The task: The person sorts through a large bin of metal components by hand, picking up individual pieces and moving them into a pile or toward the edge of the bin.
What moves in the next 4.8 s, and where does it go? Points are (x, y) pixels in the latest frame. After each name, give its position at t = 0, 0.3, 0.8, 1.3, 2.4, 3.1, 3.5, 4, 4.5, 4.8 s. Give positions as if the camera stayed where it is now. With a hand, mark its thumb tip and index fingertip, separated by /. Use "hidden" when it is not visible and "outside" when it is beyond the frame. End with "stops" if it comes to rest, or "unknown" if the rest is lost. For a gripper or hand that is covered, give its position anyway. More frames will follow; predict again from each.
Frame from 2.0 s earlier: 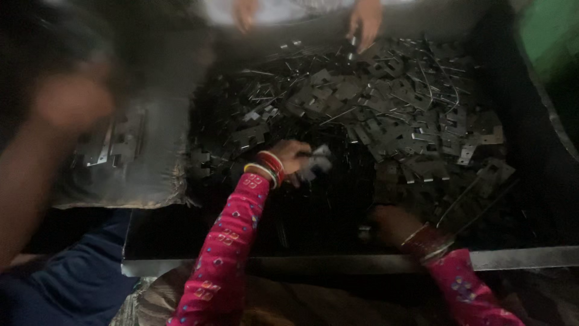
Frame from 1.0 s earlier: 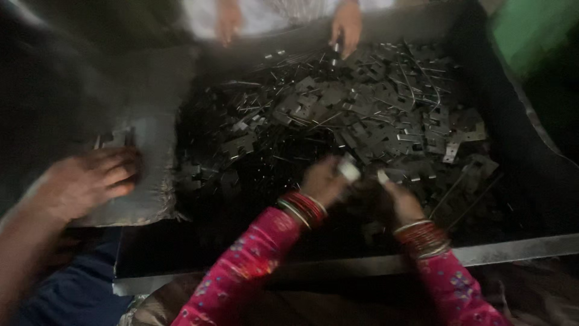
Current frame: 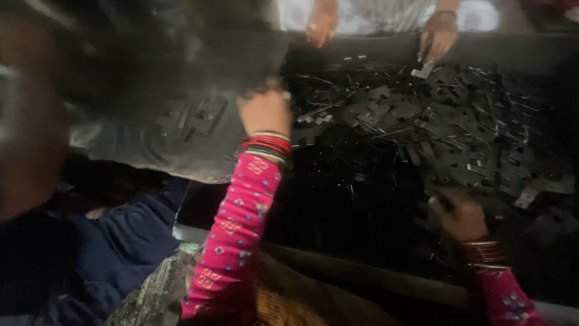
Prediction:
notched metal hinge plate: hidden hidden (308, 134) (364, 122) (171, 89) (205, 116) (205, 116) (205, 116) hidden hidden
notched metal hinge plate: hidden (524, 175) (415, 182) (411, 182) hidden hidden hidden hidden hidden hidden
notched metal hinge plate: hidden hidden hidden hidden hidden hidden hidden (312, 128) (399, 194) (359, 144)
notched metal hinge plate: hidden hidden hidden hidden hidden hidden (487, 186) (385, 173) (417, 196) hidden
left hand: (283, 103)/(273, 95) (312, 140)/(314, 130) (304, 134)/(306, 132) (356, 118)/(358, 115) (175, 97)/(170, 96) (308, 152)/(305, 149) (300, 162)/(282, 155) (313, 128)/(306, 120) (394, 207)/(392, 192) (352, 163)/(352, 148)
right hand: (432, 205)/(438, 189) (535, 215)/(525, 196) (408, 201)/(414, 197) (411, 208)/(402, 190) (423, 231)/(418, 204) (503, 201)/(500, 191) (454, 192)/(453, 174) (369, 180)/(374, 173) (426, 191)/(401, 194) (405, 204)/(422, 197)

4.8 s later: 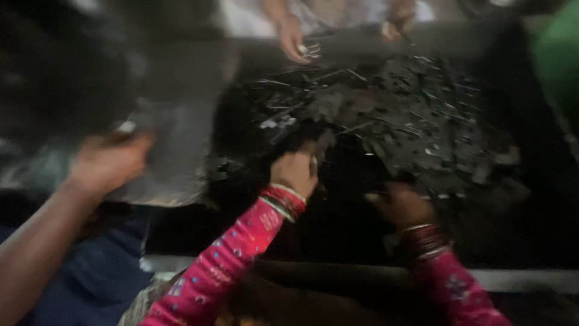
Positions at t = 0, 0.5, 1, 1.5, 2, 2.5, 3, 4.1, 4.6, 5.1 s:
notched metal hinge plate: (315, 148) (145, 136) (152, 142) (152, 142) (152, 142) (152, 142) (152, 142) hidden hidden hidden
notched metal hinge plate: hidden hidden (471, 149) (334, 189) (318, 193) (434, 180) (367, 182) hidden hidden hidden
notched metal hinge plate: hidden hidden hidden hidden (294, 169) (307, 152) (342, 177) hidden hidden hidden
notched metal hinge plate: hidden hidden hidden hidden hidden hidden hidden hidden (431, 170) (438, 188)
left hand: (312, 167)/(310, 152) (155, 138)/(149, 134) (274, 191)/(274, 188) (262, 188)/(259, 186) (289, 164)/(289, 159) (301, 148)/(301, 141) (335, 185)/(334, 174) (187, 128)/(185, 107) (124, 133)/(117, 114) (239, 156)/(232, 157)
right hand: (370, 198)/(385, 188) (417, 193)/(422, 191) (470, 181)/(463, 168) (324, 197)/(334, 191) (318, 202)/(322, 192) (448, 165)/(431, 162) (369, 191)/(375, 178) (443, 187)/(441, 176) (434, 188)/(434, 173) (442, 179)/(440, 180)

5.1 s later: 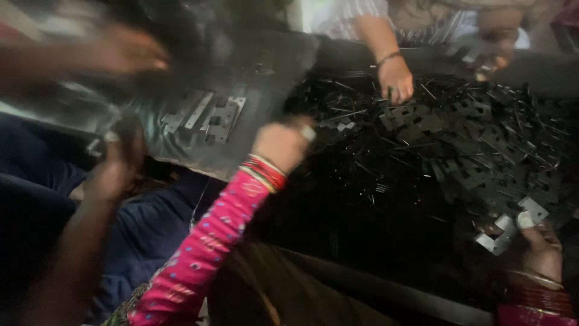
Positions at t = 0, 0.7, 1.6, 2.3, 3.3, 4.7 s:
notched metal hinge plate: (511, 225) (377, 209) (441, 198) (466, 211) hidden hidden
notched metal hinge plate: hidden hidden (370, 157) (390, 169) (232, 104) (224, 121)
left hand: (301, 141)/(294, 141) (154, 146)/(170, 131) (369, 153)/(371, 149) (381, 161)/(388, 156) (245, 114)/(235, 112) (351, 168)/(345, 160)
right hand: (518, 217)/(516, 218) (366, 213)/(378, 206) (419, 203)/(422, 191) (472, 199)/(460, 196) (479, 232)/(502, 225) (389, 230)/(361, 212)

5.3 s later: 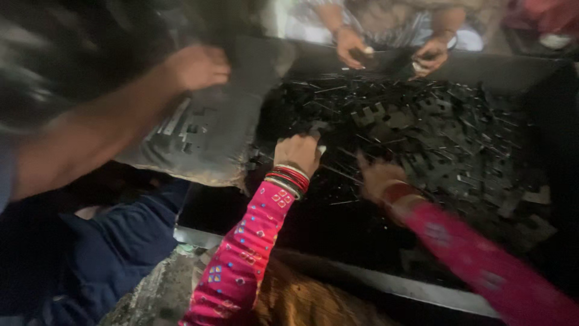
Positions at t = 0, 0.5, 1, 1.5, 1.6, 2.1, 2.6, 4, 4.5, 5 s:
long thin metal tongs: (342, 165) (348, 187) (392, 220) (386, 230) (385, 232) (378, 242) (408, 214) hidden hidden hidden
left hand: (321, 151)/(313, 146) (311, 159)/(306, 156) (311, 162)/(303, 156) (321, 169)/(311, 162) (315, 169)/(311, 164) (328, 173)/(319, 165) (328, 177)/(319, 169) (272, 126)/(270, 111) (277, 133)/(275, 120) (277, 127)/(275, 114)
right hand: (365, 188)/(362, 152) (357, 185)/(354, 167) (417, 251)/(417, 207) (345, 221)/(343, 212) (346, 231)/(344, 226) (414, 263)/(383, 220) (442, 236)/(416, 193) (266, 144)/(276, 136) (352, 219)/(349, 202) (290, 166)/(291, 164)

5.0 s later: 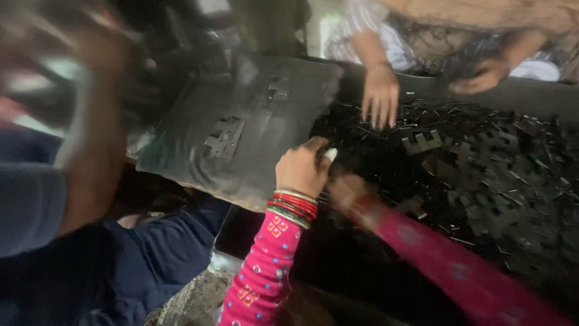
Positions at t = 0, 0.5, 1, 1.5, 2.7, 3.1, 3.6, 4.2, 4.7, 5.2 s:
long thin metal tongs: hidden hidden (423, 213) hidden hidden (414, 271) (417, 272) (422, 273) (448, 270) (433, 221)
left hand: (328, 156)/(327, 142) (332, 163)/(331, 149) (329, 155)/(328, 141) (322, 152)/(323, 138) (325, 156)/(324, 146) (329, 159)/(326, 152) (328, 162)/(327, 151) (335, 163)/(331, 152) (355, 205)/(344, 194) (428, 228)/(438, 231)
right hand: (334, 192)/(334, 190) (371, 197)/(370, 191) (438, 250)/(427, 208) (295, 203)/(296, 195) (324, 240)/(329, 222) (463, 316)/(456, 289) (303, 235)/(306, 232) (475, 295)/(444, 260) (502, 325)/(482, 272) (471, 294)/(486, 306)

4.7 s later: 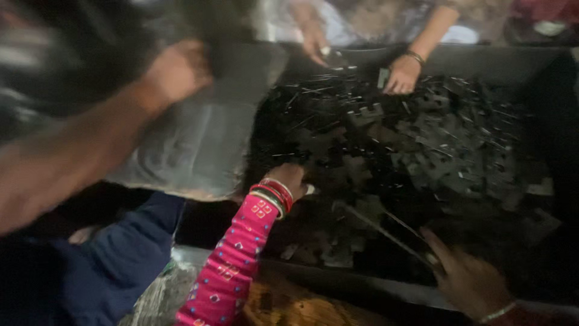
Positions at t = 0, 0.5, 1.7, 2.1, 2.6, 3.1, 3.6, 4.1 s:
long thin metal tongs: (395, 234) (378, 192) (402, 212) (387, 214) (513, 222) hidden hidden hidden
left hand: (308, 188)/(297, 180) (374, 199)/(384, 200) (374, 210)/(397, 191) (344, 218)/(363, 203) (479, 237)/(481, 206) (349, 183)/(353, 170) (373, 198)/(372, 186) (384, 189)/(390, 180)
right hand: (441, 272)/(422, 230) (414, 250)/(428, 259) (442, 267)/(448, 264) (420, 266)/(427, 247) (420, 280)/(421, 257) (427, 231)/(432, 212) (437, 218)/(447, 206) (576, 226)/(566, 210)

